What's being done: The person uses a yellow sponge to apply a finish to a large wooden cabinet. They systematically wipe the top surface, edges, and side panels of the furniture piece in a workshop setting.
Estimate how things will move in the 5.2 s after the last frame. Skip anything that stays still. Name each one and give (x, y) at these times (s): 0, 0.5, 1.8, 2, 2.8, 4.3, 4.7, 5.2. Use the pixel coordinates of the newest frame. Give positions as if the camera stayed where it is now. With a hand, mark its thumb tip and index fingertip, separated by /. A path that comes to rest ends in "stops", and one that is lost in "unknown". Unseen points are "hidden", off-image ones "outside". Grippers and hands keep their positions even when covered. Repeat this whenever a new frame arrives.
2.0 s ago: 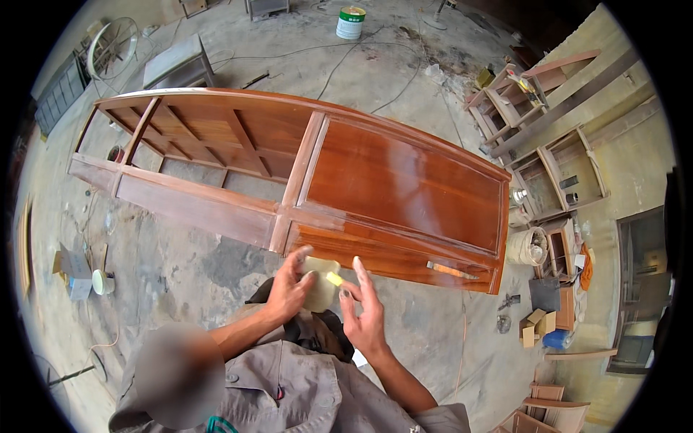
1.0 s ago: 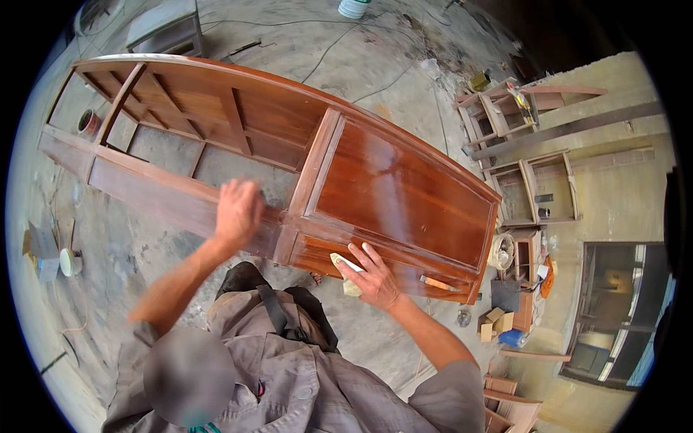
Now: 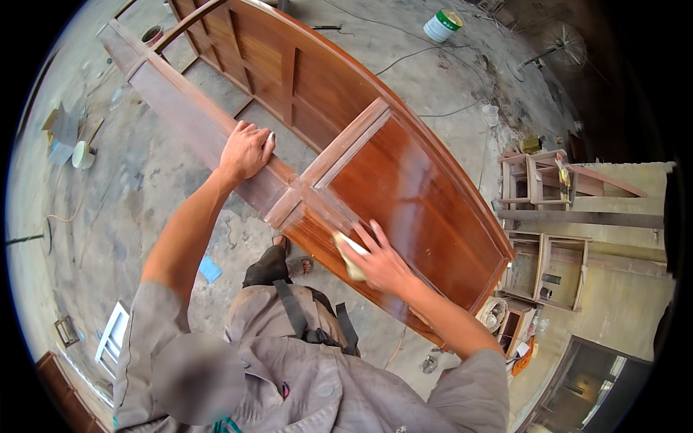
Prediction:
pale yellow sanding sponge: (350, 257) (388, 289) (386, 294) (312, 242) (345, 261) (317, 250) (323, 218) (400, 277)
right hand: (362, 266)/(341, 241) (392, 294)/(379, 271) (365, 290)/(389, 279) (296, 243)/(317, 233) (312, 244)/(337, 239) (298, 251)/(323, 242) (306, 219)/(336, 212) (388, 272)/(410, 271)

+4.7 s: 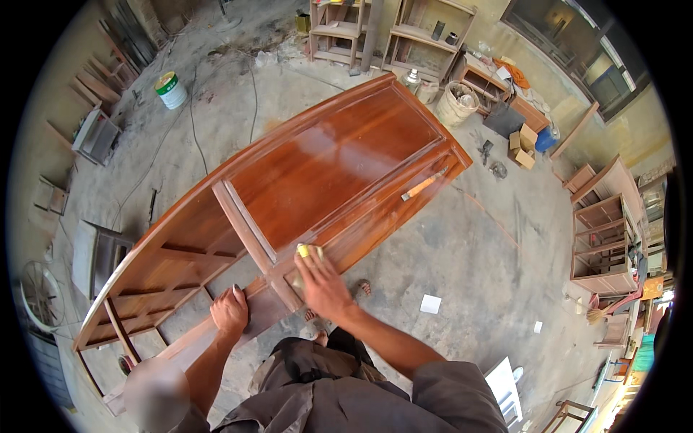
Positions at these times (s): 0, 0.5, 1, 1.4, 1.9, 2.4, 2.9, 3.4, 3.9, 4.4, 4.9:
pale yellow sanding sponge: (309, 261) (382, 199) (345, 221) (332, 231) (316, 256) (371, 212) (329, 281) (384, 234) (364, 240) (394, 255) (466, 191)
slim wooden-handled scraper: (419, 187) (419, 187) (419, 187) (419, 187) (419, 187) (419, 187) (419, 187) (419, 187) (419, 187) (419, 187) (409, 198)
left hand: (235, 286)/(236, 298) (237, 287)/(237, 299) (234, 290)/(235, 302) (234, 288)/(235, 299) (233, 291)/(234, 302) (235, 287)/(236, 297) (233, 287)/(234, 299) (235, 287)/(235, 297) (232, 286)/(232, 295) (382, 217)/(380, 202) (386, 218)/(384, 212)
right hand: (307, 276)/(305, 248) (374, 210)/(378, 189) (339, 236)/(344, 212) (327, 247)/(332, 223) (311, 271)/(312, 244) (357, 227)/(366, 203) (330, 285)/(331, 259) (364, 266)/(366, 242) (361, 258)/(366, 231) (397, 271)/(393, 253) (472, 194)/(464, 190)

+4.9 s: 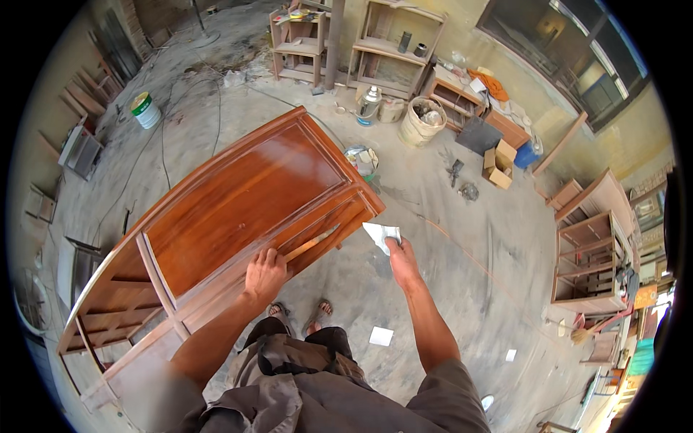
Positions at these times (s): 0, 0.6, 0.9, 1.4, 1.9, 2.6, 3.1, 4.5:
pale yellow sanding sponge: (382, 236) (363, 216) (361, 212) (372, 219) (351, 237) (352, 234) (306, 272) (295, 241)
slim wooden-handled scraper: (304, 249) (212, 307) (221, 300) (221, 300) (221, 300) hidden hidden hidden
left hand: (282, 269)/(279, 263) (195, 323)/(193, 316) (200, 290)/(197, 276) (200, 261)/(196, 246) stops
right hand: (386, 241)/(382, 234) (372, 230)/(366, 206) (372, 224)/(362, 200) (375, 234)/(365, 212) (345, 255)/(342, 230) (335, 270)/(325, 247) (316, 284)/(304, 262) (296, 254)/(289, 231)

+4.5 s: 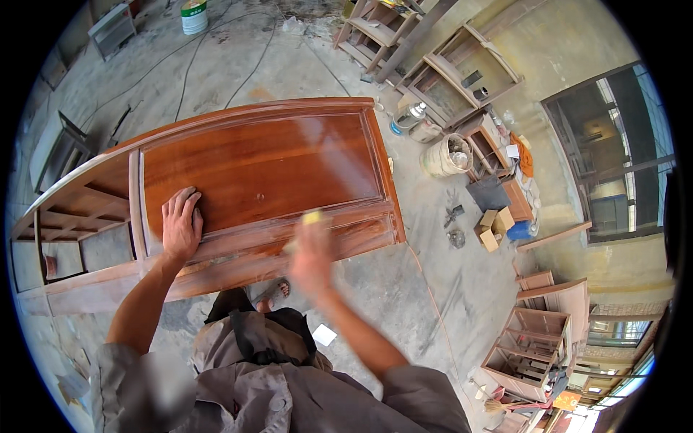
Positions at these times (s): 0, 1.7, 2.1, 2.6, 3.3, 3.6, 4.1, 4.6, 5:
pale yellow sanding sponge: (306, 233) (306, 233) (281, 242) (320, 252) (271, 267) (273, 260) (268, 265) (367, 244) (342, 241)
right hand: (300, 246)/(305, 220) (300, 245)/(315, 221) (289, 249)/(301, 224) (321, 258)/(336, 233) (276, 274)/(281, 250) (271, 271)/(283, 245) (264, 276)/(273, 251) (336, 261)/(355, 240) (335, 253)/(357, 234)

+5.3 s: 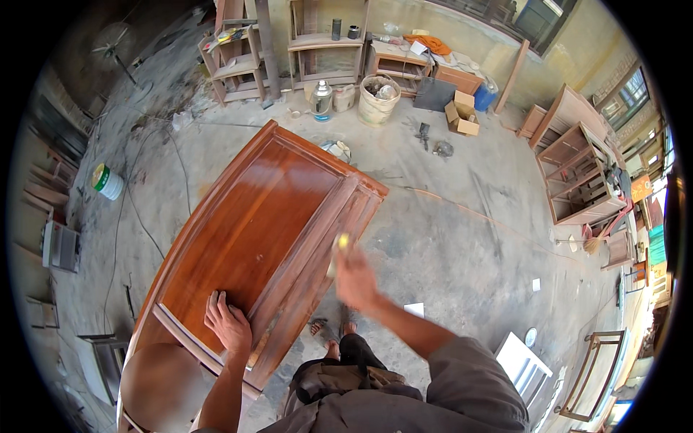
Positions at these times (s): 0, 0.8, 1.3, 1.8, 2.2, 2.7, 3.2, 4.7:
pale yellow sanding sponge: (340, 257) (335, 316) (369, 265) (377, 255) (375, 247) (352, 224) (355, 222) (336, 212)
left hand: (230, 308)/(221, 293) (322, 297)/(329, 296) (357, 259)/(356, 248) (350, 245)/(360, 242) (386, 251)/(366, 224) (354, 241)/(354, 205) (358, 231)/(357, 201) (333, 227)/(339, 198)
right hand: (344, 262)/(344, 235) (339, 323)/(332, 301) (380, 229)/(364, 244) (379, 234)/(373, 231) (373, 235)/(378, 245) (361, 178)/(362, 164) (362, 176)/(366, 177) (364, 172)/(366, 176)

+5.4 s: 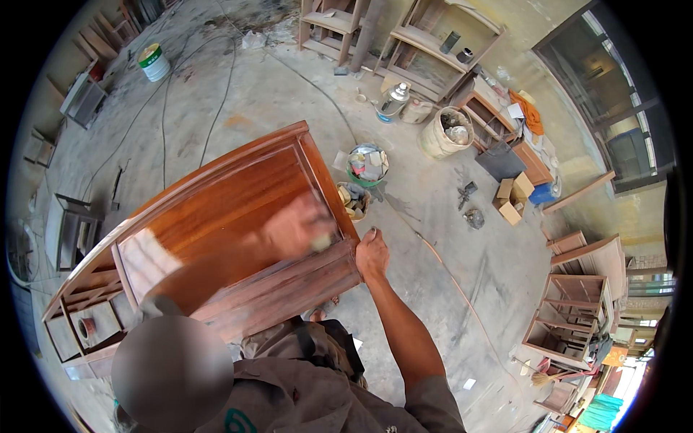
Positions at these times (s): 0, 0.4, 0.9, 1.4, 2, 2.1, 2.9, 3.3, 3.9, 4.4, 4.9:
pale yellow sanding sponge: (319, 235) (306, 193) (306, 187) (317, 228) (307, 197) (314, 215) (303, 160) (321, 204) (300, 156) (338, 241) (326, 215)
left hand: (309, 236)/(330, 221) (292, 190)/(311, 173) (301, 198)/(314, 179) (304, 224)/(321, 205) (296, 202)/(310, 177) (303, 227)/(322, 202) (297, 177)/(316, 155) (312, 206)/(326, 189) (304, 179)/(317, 161) (327, 239)/(343, 218) (326, 239)/(346, 217)
right hand: (370, 231)/(372, 231) (374, 234)/(376, 231) (374, 235)/(377, 232) (375, 236)/(376, 233) (375, 237)/(376, 234) (377, 237)/(377, 233) (371, 238)/(369, 236) (374, 237)/(373, 233) (376, 239)/(378, 234) (376, 239)/(378, 233) (387, 243)/(380, 238)

